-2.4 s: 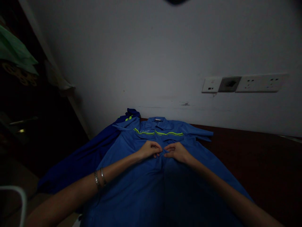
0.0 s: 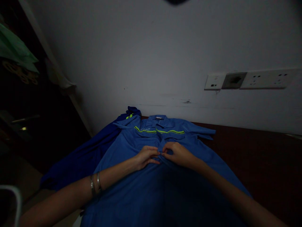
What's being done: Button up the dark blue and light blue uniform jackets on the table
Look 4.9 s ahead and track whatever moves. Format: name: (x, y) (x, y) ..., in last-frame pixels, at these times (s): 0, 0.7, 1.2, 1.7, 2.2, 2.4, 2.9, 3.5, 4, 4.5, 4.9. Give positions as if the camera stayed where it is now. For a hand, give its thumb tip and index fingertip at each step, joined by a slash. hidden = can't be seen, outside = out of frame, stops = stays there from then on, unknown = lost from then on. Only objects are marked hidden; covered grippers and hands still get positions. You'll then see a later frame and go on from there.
left hand: (161, 154)/(159, 154) (165, 156)/(161, 153) (166, 155)/(163, 159) (166, 154)/(164, 157) (163, 155)/(158, 159) (163, 157)/(159, 159) (161, 154)/(160, 149) (162, 153)/(163, 147) (160, 157)/(167, 151) (163, 169)/(169, 163) (160, 151)/(162, 152)
right hand: (164, 154)/(162, 154) (165, 151)/(164, 152) (165, 152)/(165, 152) (165, 151)/(166, 152) (166, 151)/(165, 153) (165, 152)/(165, 154) (165, 149)/(164, 151) (165, 150)/(164, 152) (163, 145)/(163, 151) (164, 150)/(167, 152) (165, 149)/(167, 150)

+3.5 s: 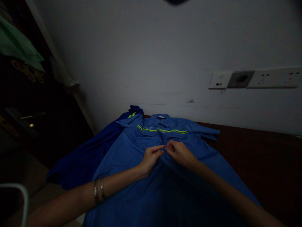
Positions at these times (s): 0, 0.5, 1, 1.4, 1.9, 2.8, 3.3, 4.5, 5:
left hand: (164, 152)/(165, 146) (163, 156)/(169, 150) (166, 167)/(171, 162) (163, 150)/(164, 150) (163, 151)/(166, 151) (163, 151)/(166, 153) (162, 151)/(164, 153) (163, 150)/(164, 152) (164, 148)/(164, 149)
right hand: (168, 149)/(167, 150) (166, 144)/(166, 150) (167, 149)/(169, 151) (168, 148)/(169, 149) (168, 149)/(169, 147) (169, 147)/(166, 140) (166, 150)/(165, 149) stops

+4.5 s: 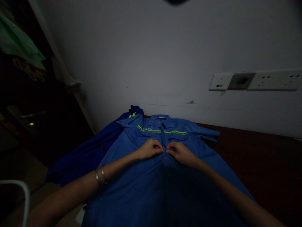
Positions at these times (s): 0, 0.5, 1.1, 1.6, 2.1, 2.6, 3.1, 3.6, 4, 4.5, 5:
left hand: (163, 151)/(164, 152) (164, 148)/(164, 150) (165, 148)/(165, 150) (165, 147)/(165, 148) (164, 146)/(164, 148) (164, 149)/(165, 150) (164, 153)/(166, 152) (160, 143)/(159, 145) (156, 145)/(155, 146) (174, 164)/(169, 165) (175, 160)/(168, 163)
right hand: (167, 151)/(166, 151) (167, 149)/(167, 150) (168, 149)/(168, 150) (168, 147)/(168, 147) (168, 147)/(168, 147) (167, 149)/(168, 150) (168, 150)/(169, 151) (173, 146)/(173, 147) (180, 142)/(180, 142) (183, 137)/(182, 138) (185, 147)/(182, 144)

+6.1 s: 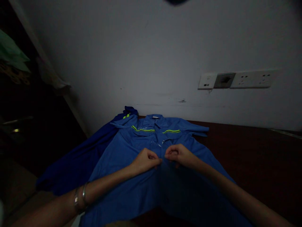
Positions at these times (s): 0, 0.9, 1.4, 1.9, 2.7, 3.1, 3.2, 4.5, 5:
left hand: (163, 158)/(158, 165) (164, 161)/(158, 164) (162, 161)/(156, 163) (159, 162)/(159, 163) (162, 166)/(163, 164) (161, 157)/(163, 157) (162, 157)/(164, 157) (160, 159)/(160, 158) (161, 159)/(161, 159)
right hand: (164, 157)/(166, 157) (163, 156)/(164, 157) (162, 156)/(162, 159) (162, 157)/(162, 159) (161, 154)/(164, 158) (162, 153)/(164, 156) (162, 154)/(164, 157) (168, 154)/(160, 150) (167, 159)/(161, 157)

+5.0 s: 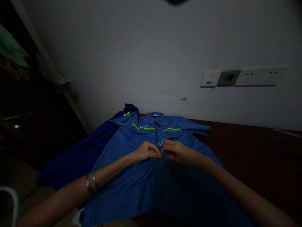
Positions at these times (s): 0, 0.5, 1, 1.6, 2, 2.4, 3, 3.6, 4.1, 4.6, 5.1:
left hand: (161, 157)/(161, 158) (160, 157)/(160, 157) (158, 157)/(158, 157) (147, 148)/(148, 148) (154, 142)/(152, 142) (165, 153)/(162, 152) (162, 147)/(160, 148) (159, 148)/(159, 149) (156, 147)/(156, 149) (160, 152)/(156, 152) (159, 152)/(155, 154)
right hand: (167, 158)/(161, 156) (164, 157)/(163, 157) (164, 156)/(164, 158) (173, 145)/(171, 146) (178, 131)/(178, 130) (180, 137)/(176, 131) (165, 152)/(163, 149) (159, 151)/(160, 152) (158, 152)/(157, 151) (159, 151)/(160, 152) (159, 152)/(162, 152)

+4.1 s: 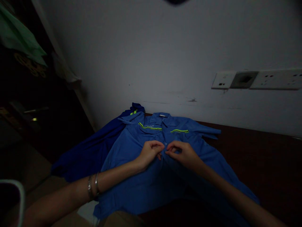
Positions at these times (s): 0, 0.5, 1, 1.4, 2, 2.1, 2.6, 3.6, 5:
light blue uniform jacket: (165, 160) (166, 159) (167, 160) (166, 160) (167, 161) (167, 161) (168, 160) (164, 146) (159, 134)
left hand: (166, 147)/(165, 149) (169, 152)/(164, 152) (168, 152)/(164, 154) (167, 153)/(163, 153) (168, 155)/(168, 156) (167, 154)/(171, 153) (163, 150)/(166, 149) (149, 116)/(150, 118) (154, 70)/(154, 77)
right hand: (167, 152)/(167, 152) (168, 151)/(169, 152) (169, 152)/(171, 153) (169, 152)/(171, 154) (169, 152)/(168, 152) (169, 152)/(167, 150) (172, 150)/(170, 148) (178, 118)/(175, 117) (166, 62)/(158, 59)

